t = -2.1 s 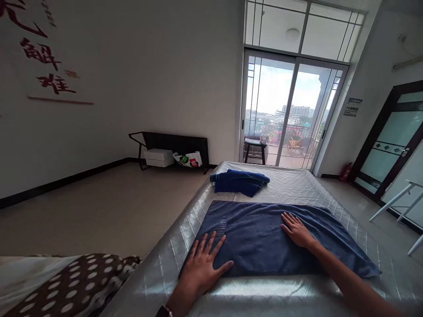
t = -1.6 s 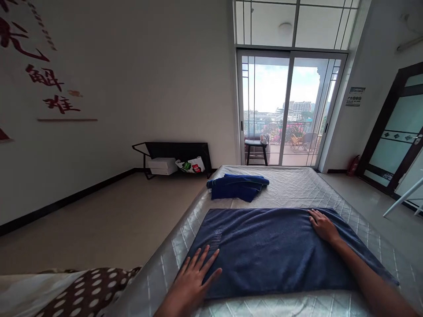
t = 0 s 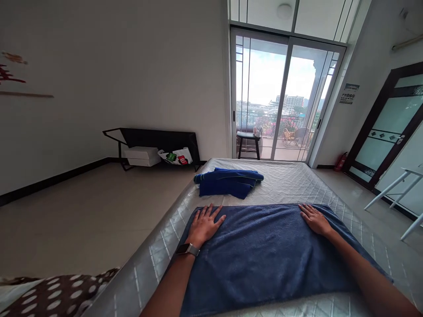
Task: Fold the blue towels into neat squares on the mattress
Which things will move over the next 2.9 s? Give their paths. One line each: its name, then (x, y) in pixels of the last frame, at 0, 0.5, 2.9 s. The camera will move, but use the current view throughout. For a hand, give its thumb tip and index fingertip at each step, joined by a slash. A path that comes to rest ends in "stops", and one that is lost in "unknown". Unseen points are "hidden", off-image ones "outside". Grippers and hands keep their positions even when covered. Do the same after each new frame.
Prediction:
slate-blue towel with white tag: (268, 251) (268, 251) (275, 243)
left hand: (223, 217)/(220, 206) (222, 217)/(219, 206) (341, 252)/(332, 246)
right hand: (300, 213)/(297, 205) (317, 212)/(313, 206) (306, 179)/(305, 181)

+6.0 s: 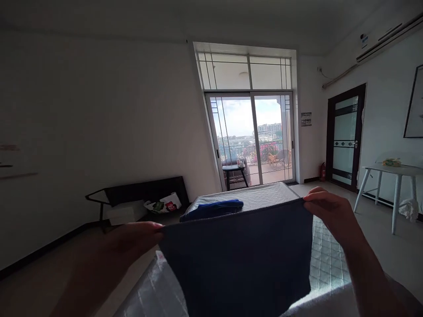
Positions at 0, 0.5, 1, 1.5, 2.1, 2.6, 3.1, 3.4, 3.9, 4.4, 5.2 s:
slate-blue towel with white tag: (238, 260) (242, 275) (288, 250) (240, 260) (239, 263) (238, 259) (233, 273) (236, 234) (241, 244) (243, 256) (243, 259)
left hand: (163, 232)/(160, 229) (172, 232)/(172, 226) (236, 240)/(240, 240) (197, 298)/(201, 300) outside/(199, 315) (189, 299)/(190, 299) (179, 228)/(178, 229) (194, 197)/(190, 199) (203, 281)/(202, 282) (198, 308)/(202, 305) (203, 291)/(213, 285)
right hand: (303, 204)/(301, 198) (306, 217)/(304, 212) (298, 190)/(299, 196) (219, 226)/(219, 229) (290, 283)/(281, 286) (289, 276)/(285, 266) (286, 207)/(284, 204) (269, 185)/(268, 184) (282, 248)/(277, 251) (291, 275)/(285, 279) (262, 257)/(267, 243)

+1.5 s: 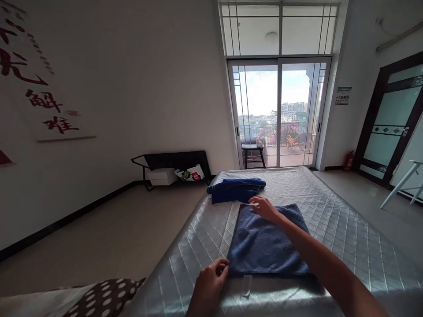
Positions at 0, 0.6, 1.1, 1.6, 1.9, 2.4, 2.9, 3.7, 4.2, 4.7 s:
slate-blue towel with white tag: (270, 240) (268, 242) (274, 242) (278, 260) (271, 216) (272, 224) (271, 235) stops
left hand: (229, 263)/(232, 264) (225, 286)/(231, 277) (227, 267)/(225, 265) (218, 202)/(215, 202) (228, 172)/(223, 173) (234, 250)/(233, 250) (229, 270)/(232, 268) (233, 258)/(242, 254) (281, 238)/(277, 226) (247, 251)/(241, 236)
right hand: (248, 203)/(248, 205) (322, 273)/(311, 272) (332, 271)/(324, 258) (345, 200)/(335, 195) (313, 169)/(309, 167) (316, 238)/(309, 238) (322, 264)/(313, 266) (288, 238)/(292, 226) (290, 240)/(293, 226) (288, 226)/(289, 217)

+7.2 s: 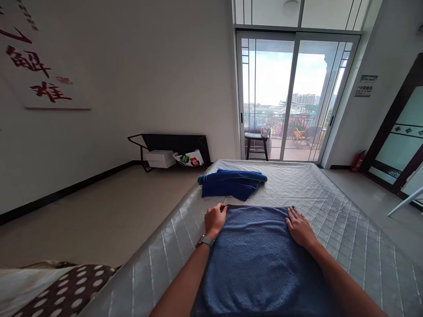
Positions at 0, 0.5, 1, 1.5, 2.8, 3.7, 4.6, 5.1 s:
left hand: (225, 205)/(226, 208) (225, 207)/(226, 204) (279, 222)/(279, 212) (238, 215)/(236, 205) (290, 221)/(284, 210) (243, 214)/(234, 204) (237, 210)/(231, 203) (284, 230)/(289, 221)

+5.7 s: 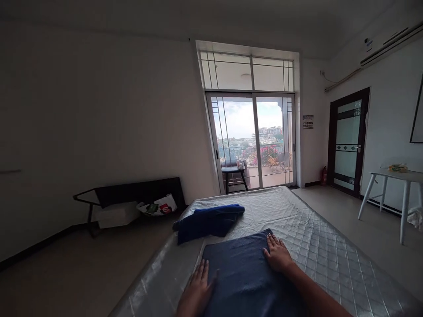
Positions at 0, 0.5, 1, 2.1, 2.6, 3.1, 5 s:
left hand: (214, 275)/(207, 263) (219, 272)/(209, 261) (216, 277)/(207, 263) (230, 298)/(223, 279) (226, 304)/(214, 284) (236, 301)/(231, 276) (231, 308)/(229, 285)
right hand: (264, 248)/(267, 236) (267, 261)/(270, 247) (266, 263)/(271, 247) (266, 263)/(270, 247) (274, 289)/(275, 268) (273, 294)/(275, 271) (272, 295)/(273, 271)

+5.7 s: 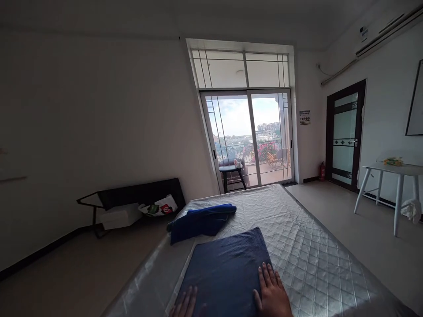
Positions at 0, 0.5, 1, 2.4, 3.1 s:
right hand: (253, 287)/(257, 266) (256, 292)/(257, 270) (256, 289)/(262, 269) (252, 250)/(256, 238) (249, 237)/(253, 228)

